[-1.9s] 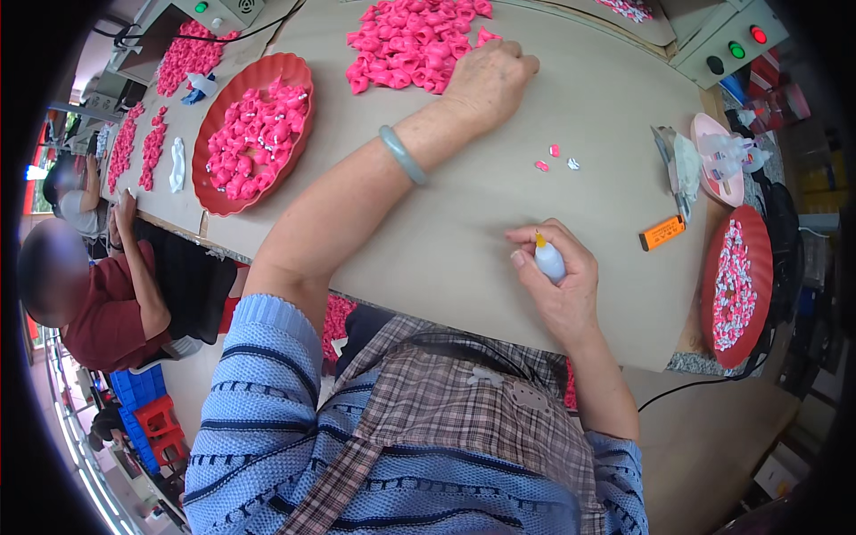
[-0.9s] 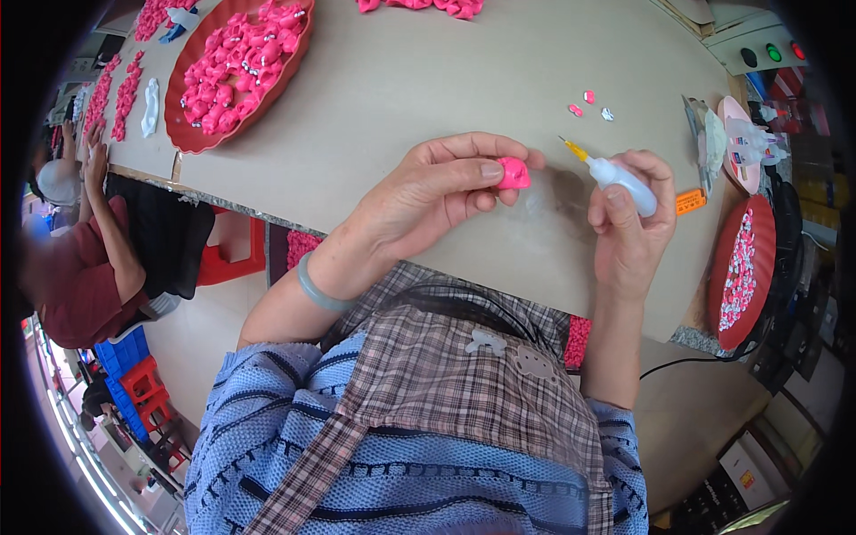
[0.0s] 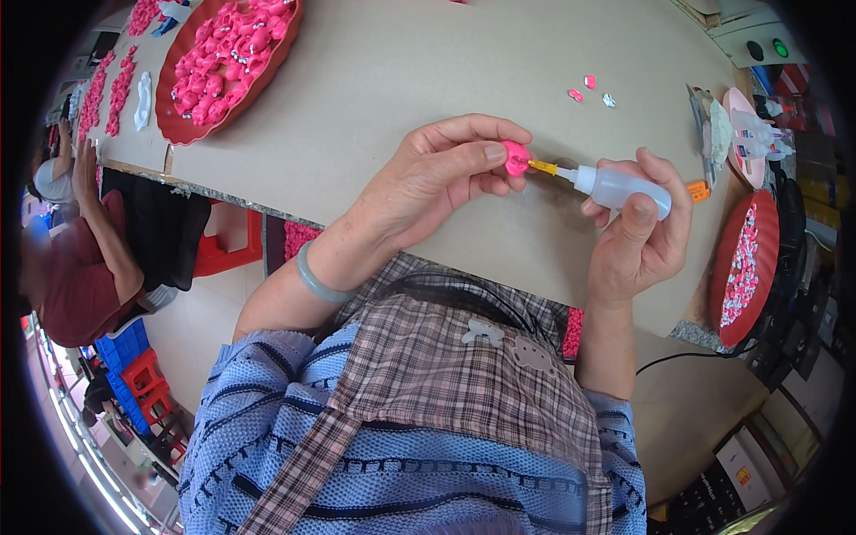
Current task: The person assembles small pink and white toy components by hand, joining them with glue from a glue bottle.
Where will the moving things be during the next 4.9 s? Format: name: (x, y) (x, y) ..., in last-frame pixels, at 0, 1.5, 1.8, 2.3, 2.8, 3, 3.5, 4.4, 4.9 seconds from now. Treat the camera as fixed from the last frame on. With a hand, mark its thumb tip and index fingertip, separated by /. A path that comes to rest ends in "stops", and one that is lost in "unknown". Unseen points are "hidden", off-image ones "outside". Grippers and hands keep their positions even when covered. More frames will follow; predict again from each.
glue bottle with yellow nozzle: (623, 190) hidden (620, 188) (612, 185) (614, 185) (612, 186) (660, 150) (618, 124) (597, 170)
small pink and white toy face piece: (575, 95) (575, 95) (575, 95) (575, 95) (575, 95) (575, 95) (575, 95) (568, 121) (542, 153)

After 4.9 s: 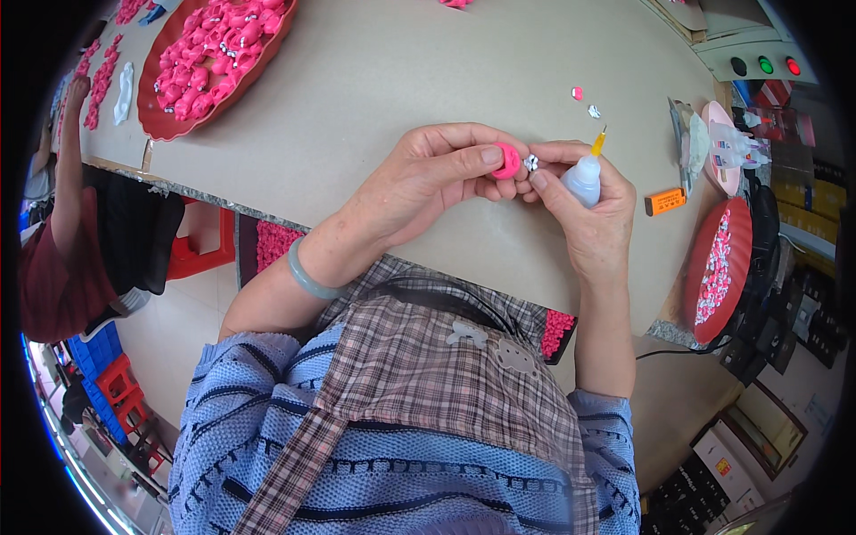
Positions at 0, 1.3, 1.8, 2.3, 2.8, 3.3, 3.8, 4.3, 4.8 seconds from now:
glue bottle with yellow nozzle: (583, 179) (572, 203) (572, 207) (556, 216) stops
pink toy body: (504, 160) (513, 176) stops
small pink and white toy face piece: (531, 162) (527, 181) (529, 177) stops
left hand: (496, 149)/(522, 154) (515, 173)/(526, 168) (513, 168)/(526, 165) (516, 177)/(525, 165) stops
right hand: (539, 169)/(535, 150) (519, 191)/(533, 176) (528, 188)/(536, 166) (532, 192)/(540, 174) (529, 190)/(538, 179) (527, 188)/(537, 178) (529, 187)/(539, 176) stops

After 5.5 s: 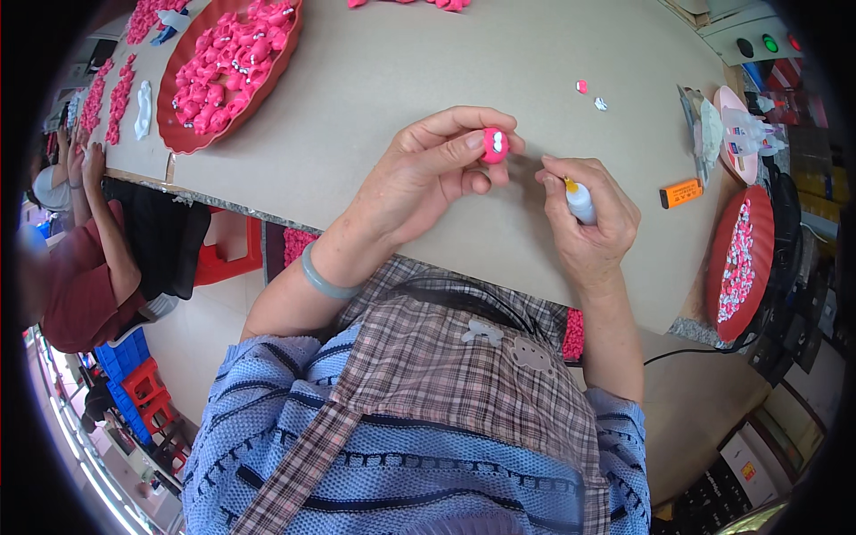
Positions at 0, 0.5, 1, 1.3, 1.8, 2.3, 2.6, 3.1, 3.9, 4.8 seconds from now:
glue bottle with yellow nozzle: (579, 202) (573, 200) (565, 194) (570, 203) (556, 196) (550, 201) (563, 199) (594, 177) (631, 169) (618, 189)
pink toy body: (494, 146) (478, 145) (472, 142) (356, 66) hidden hidden hidden hidden hidden hidden
pink toy body: hidden hidden hidden hidden hidden hidden (474, 21) (507, 113) (514, 139) (523, 153)
left hand: (485, 135)/(509, 121) (462, 115)/(501, 126) (465, 114)/(489, 132) (372, 63)/(381, 60) outside outside (468, 31)/(486, 8) (486, 103)/(523, 92) (498, 132)/(524, 109) (505, 150)/(523, 131)
right hand: (549, 184)/(553, 160) (548, 177)/(549, 162) (544, 182)/(545, 159) (553, 189)/(550, 169) (542, 188)/(539, 168) (539, 194)/(537, 173) (539, 187)/(541, 170) (572, 171)/(579, 138) (614, 168)/(642, 134) (638, 194)/(640, 151)

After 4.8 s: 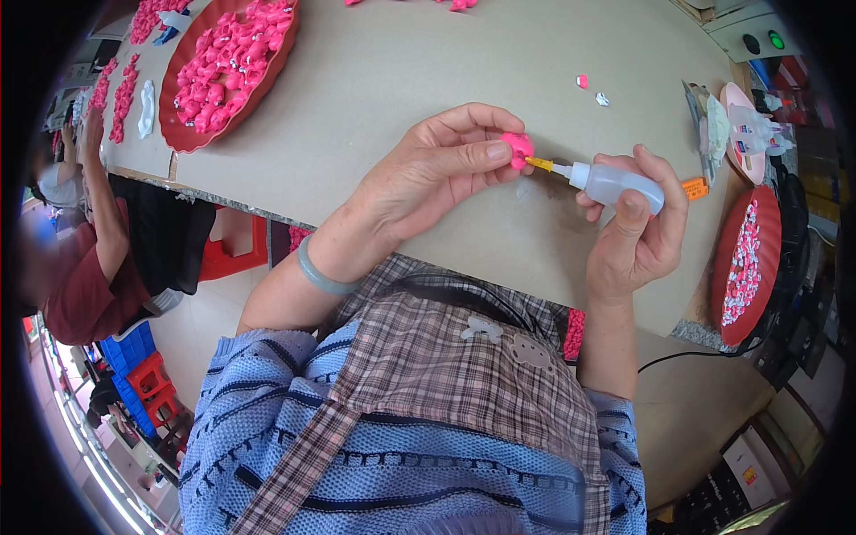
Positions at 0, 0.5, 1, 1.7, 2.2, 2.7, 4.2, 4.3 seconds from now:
glue bottle with yellow nozzle: (617, 186) (617, 185) (618, 185) (619, 185) (616, 181) hidden (639, 109) (636, 106)
pink toy body: (518, 150) (520, 151) (518, 149) (515, 147) (513, 140) (512, 141) (501, 154) (501, 154)

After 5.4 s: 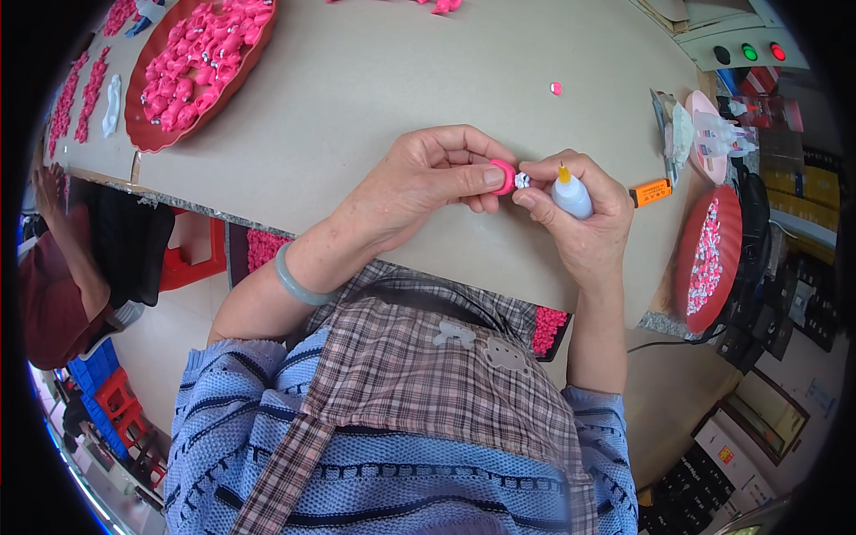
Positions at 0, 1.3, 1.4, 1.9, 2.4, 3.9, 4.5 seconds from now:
glue bottle with yellow nozzle: (571, 194) (553, 215) (549, 217) (546, 220) (543, 221) (533, 227) (545, 213)

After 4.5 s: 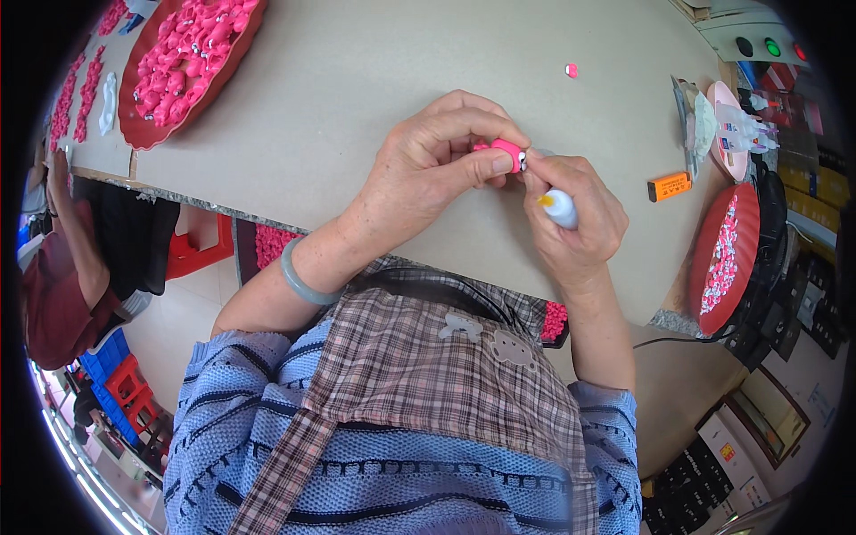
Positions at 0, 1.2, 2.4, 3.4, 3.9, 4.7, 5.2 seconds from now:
glue bottle with yellow nozzle: (559, 207) (564, 183) (561, 179) stops
left hand: (507, 162)/(522, 143) (504, 159)/(515, 116) (510, 170)/(525, 137) stops
right hand: (522, 170)/(536, 154) (517, 165)/(534, 127) (518, 169)/(531, 141) (520, 169)/(529, 145) stops

